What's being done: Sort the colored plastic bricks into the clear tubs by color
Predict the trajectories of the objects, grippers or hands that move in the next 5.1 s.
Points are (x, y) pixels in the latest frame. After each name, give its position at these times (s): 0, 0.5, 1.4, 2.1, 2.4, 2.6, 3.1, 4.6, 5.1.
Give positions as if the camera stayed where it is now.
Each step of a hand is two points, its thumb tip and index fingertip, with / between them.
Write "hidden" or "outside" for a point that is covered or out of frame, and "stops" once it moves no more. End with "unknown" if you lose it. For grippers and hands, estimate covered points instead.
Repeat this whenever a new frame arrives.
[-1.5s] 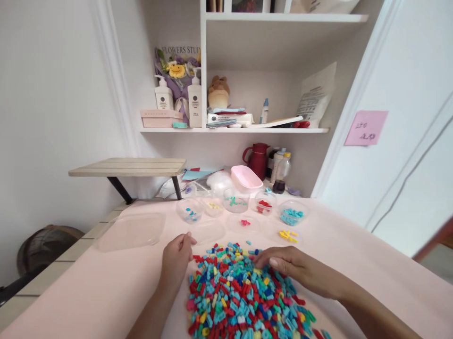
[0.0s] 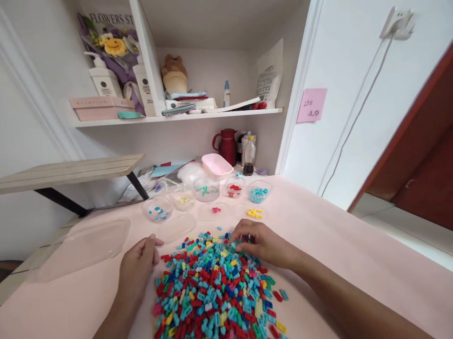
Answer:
light blue plastic brick: hidden hidden hidden (245, 225) (249, 228) (249, 229) (270, 176) hidden hidden
left hand: (158, 236)/(162, 245) (158, 236)/(162, 244) (161, 237)/(163, 243) (160, 236)/(163, 245) (160, 236)/(162, 247) (159, 235)/(162, 245) (157, 236)/(162, 243) (151, 235)/(156, 244) (147, 237)/(156, 246)
right hand: (237, 248)/(231, 244) (246, 234)/(238, 231) (245, 254)/(241, 250) (244, 224)/(244, 226) (247, 217)/(242, 217) (248, 215)/(240, 216) (264, 161)/(262, 164) (236, 281)/(229, 283) outside

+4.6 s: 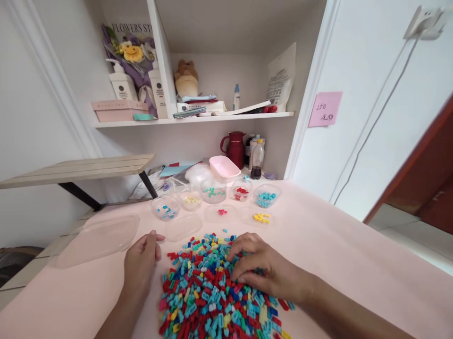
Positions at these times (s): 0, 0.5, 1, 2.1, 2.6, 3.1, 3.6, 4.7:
red plastic brick: hidden hidden hidden (243, 310) (246, 299) (254, 302) (250, 317) (248, 306)
right hand: (241, 283)/(234, 283) outside (216, 308)/(215, 321) (252, 311)/(242, 306) (251, 301)/(243, 300) (260, 309)/(253, 307) (257, 322)/(252, 322) (253, 317)/(250, 314)

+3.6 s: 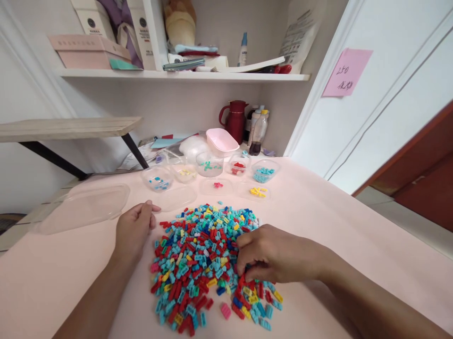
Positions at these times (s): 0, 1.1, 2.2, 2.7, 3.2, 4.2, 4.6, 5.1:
right hand: (247, 284)/(243, 284) (244, 281)/(241, 278) (251, 141)/(249, 146) (278, 237)/(268, 241) (277, 291)/(253, 280) (247, 299)/(232, 305) (244, 298)/(229, 302) (244, 293)/(234, 300)

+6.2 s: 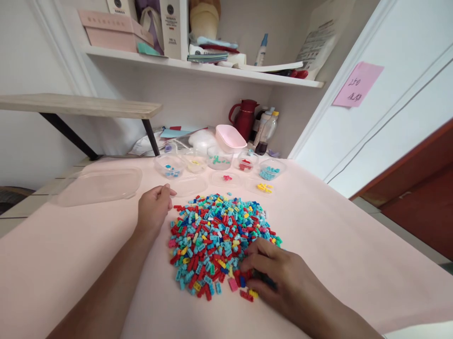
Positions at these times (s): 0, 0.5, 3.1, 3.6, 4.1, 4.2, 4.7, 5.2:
left hand: (171, 186)/(176, 194) (171, 186)/(176, 196) (144, 179)/(144, 180) (160, 187)/(163, 191) (167, 187)/(170, 194) (168, 186)/(170, 194) (162, 192)/(169, 184) (163, 193)/(169, 189)
right hand: (254, 278)/(244, 280) (250, 276)/(245, 282) (309, 166)/(287, 173) (298, 169)/(283, 179) (262, 193)/(258, 205) (263, 191)/(256, 200) (263, 189)/(256, 197) (263, 178)/(255, 178)

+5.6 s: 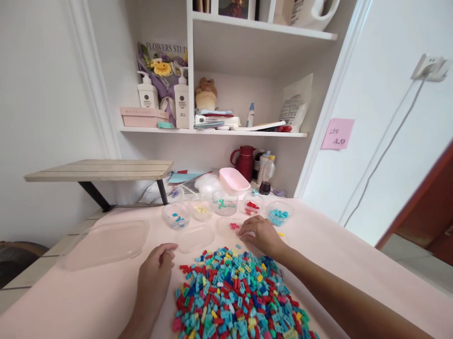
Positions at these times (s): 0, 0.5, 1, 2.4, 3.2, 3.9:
right hand: (244, 236)/(239, 235) (246, 239)/(242, 239) (247, 240)/(244, 241) (282, 221)/(276, 218) (303, 234)/(296, 226) (290, 262)/(279, 263)

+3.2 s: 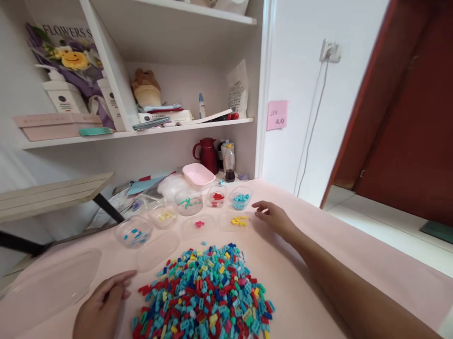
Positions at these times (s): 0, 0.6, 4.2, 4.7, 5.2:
right hand: (260, 215)/(254, 209) (248, 247)/(239, 251) (253, 259)/(241, 261) (251, 258)/(244, 262) (246, 258)/(239, 260)

